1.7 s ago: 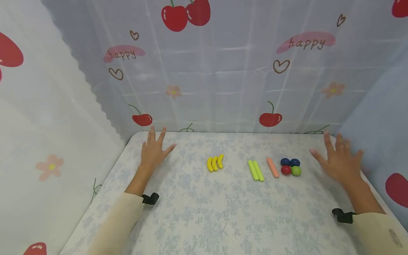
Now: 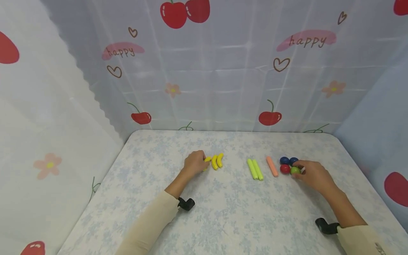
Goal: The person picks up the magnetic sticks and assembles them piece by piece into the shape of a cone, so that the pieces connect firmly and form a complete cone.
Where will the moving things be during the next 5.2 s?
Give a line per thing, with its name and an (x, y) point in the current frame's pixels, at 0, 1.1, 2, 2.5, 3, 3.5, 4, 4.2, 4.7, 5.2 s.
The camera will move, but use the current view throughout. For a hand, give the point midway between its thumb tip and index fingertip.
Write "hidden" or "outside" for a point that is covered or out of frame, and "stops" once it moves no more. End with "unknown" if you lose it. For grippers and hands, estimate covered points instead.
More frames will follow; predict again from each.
yellow curved magnetic stick: (207, 160) (202, 178) (206, 186) (208, 188) (210, 196) stops
yellow curved magnetic stick: (219, 160) (219, 160) (219, 160) (219, 160) (219, 160) (219, 160) (219, 161) (220, 164) (222, 169) (226, 170)
green magnetic ball: (295, 171) (272, 177) (230, 180) (218, 178) (215, 180) stops
left hand: (209, 162) (208, 176) (214, 182) stops
right hand: (295, 172) (272, 177) (230, 180) (219, 176) (217, 178) (224, 160) (222, 160) (223, 163) (224, 170) (229, 172)

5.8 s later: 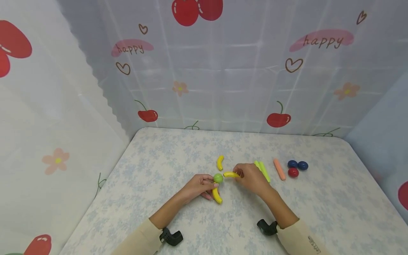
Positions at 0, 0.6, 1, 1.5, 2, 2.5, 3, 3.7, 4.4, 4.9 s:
yellow curved magnetic stick: (216, 195) (218, 198) (218, 203) (219, 208) stops
yellow curved magnetic stick: (232, 174) (229, 175) (226, 177) (223, 180) stops
green magnetic ball: (218, 178) (217, 182) (216, 187) (214, 193) stops
dark blue magnetic ball: (303, 165) (303, 165) (303, 165) (303, 165) (303, 165) (303, 165) (303, 165) (305, 165) (297, 153) (272, 154)
right hand: (235, 177) (231, 177) (228, 178) (224, 182) (243, 167) (278, 152) (304, 160) (305, 165) (297, 152) (272, 155)

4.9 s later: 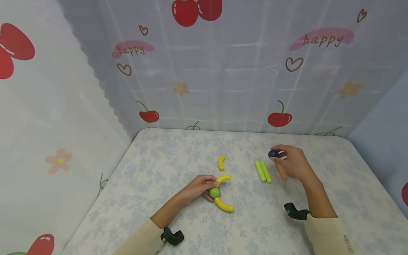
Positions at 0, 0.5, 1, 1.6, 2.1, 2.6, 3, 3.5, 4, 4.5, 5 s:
yellow curved magnetic stick: (223, 207) (223, 206) (223, 206) (224, 205) (225, 206) (231, 211) stops
yellow curved magnetic stick: (222, 178) (222, 178) (221, 178) (221, 178) (221, 179) (219, 187) (213, 192) stops
yellow curved magnetic stick: (221, 163) (221, 163) (221, 163) (221, 163) (221, 163) (221, 163) (221, 163) (221, 163) (221, 164) (227, 167) (233, 172)
green magnetic ball: (215, 193) (215, 192) (215, 192) (215, 192) (216, 193) (217, 202) (215, 207) stops
dark blue magnetic ball: (273, 154) (255, 159) (245, 166) (235, 175) (234, 176) (230, 179) (224, 183) stops
right hand: (273, 154) (256, 160) (245, 167) (236, 175) (233, 177) (231, 179) (224, 184) (226, 166) (224, 164) (228, 169) (234, 174)

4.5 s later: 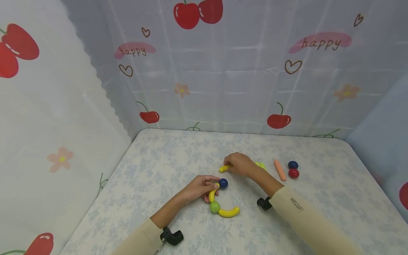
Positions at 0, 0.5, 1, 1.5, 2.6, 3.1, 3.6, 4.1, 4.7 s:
yellow curved magnetic stick: (229, 214) (230, 211) (232, 208) (237, 207) (241, 207) (240, 208) (243, 204) (247, 196) (244, 192)
yellow curved magnetic stick: (212, 193) (212, 192) (212, 191) (215, 193) (216, 199) (216, 199) (218, 202) (228, 209) (227, 209)
yellow curved magnetic stick: (226, 168) (232, 172) (236, 178) (233, 180) (232, 181) (233, 181) (229, 179) (222, 183) (220, 183)
green magnetic ball: (215, 208) (215, 206) (217, 204) (222, 206) (226, 209) (226, 209) (232, 210) (243, 208) (243, 206)
dark blue magnetic ball: (223, 183) (223, 182) (221, 179) (221, 180) (220, 184) (220, 184) (218, 187) (218, 197) (216, 198)
left hand: (221, 183) (221, 182) (220, 179) (220, 180) (218, 175) (235, 175) (232, 179) (227, 184) (225, 184)
right hand: (228, 169) (233, 174) (237, 181) (234, 181) (249, 185) (248, 203) (248, 198) (245, 190) (262, 170)

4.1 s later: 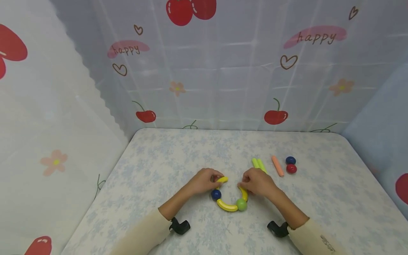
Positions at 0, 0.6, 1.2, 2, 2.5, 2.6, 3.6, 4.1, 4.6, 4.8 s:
red magnetic ball: (291, 169) (291, 169) (291, 169) (291, 169) (283, 162) (281, 161) (244, 172) (231, 174) (228, 176) (228, 177)
right hand: (243, 187) (260, 167) (297, 164) (294, 171) (285, 164) (282, 164) (245, 173) (233, 175) (231, 176) (237, 178)

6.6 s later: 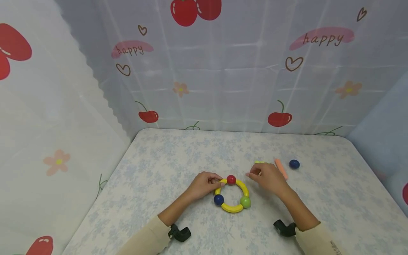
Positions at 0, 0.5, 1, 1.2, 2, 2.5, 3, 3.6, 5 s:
peach straight magnetic stick: (281, 169) (280, 167) (279, 165) (279, 165) (274, 162) (260, 161) (246, 164) (238, 169) (237, 171)
left hand: (225, 183) (225, 182) (226, 182) (226, 182) (226, 182) (226, 182) (226, 182) (227, 182) (224, 192)
right hand: (251, 177) (274, 163) (280, 166) (282, 167) (277, 163) (262, 162) (248, 166) (239, 172) (238, 180)

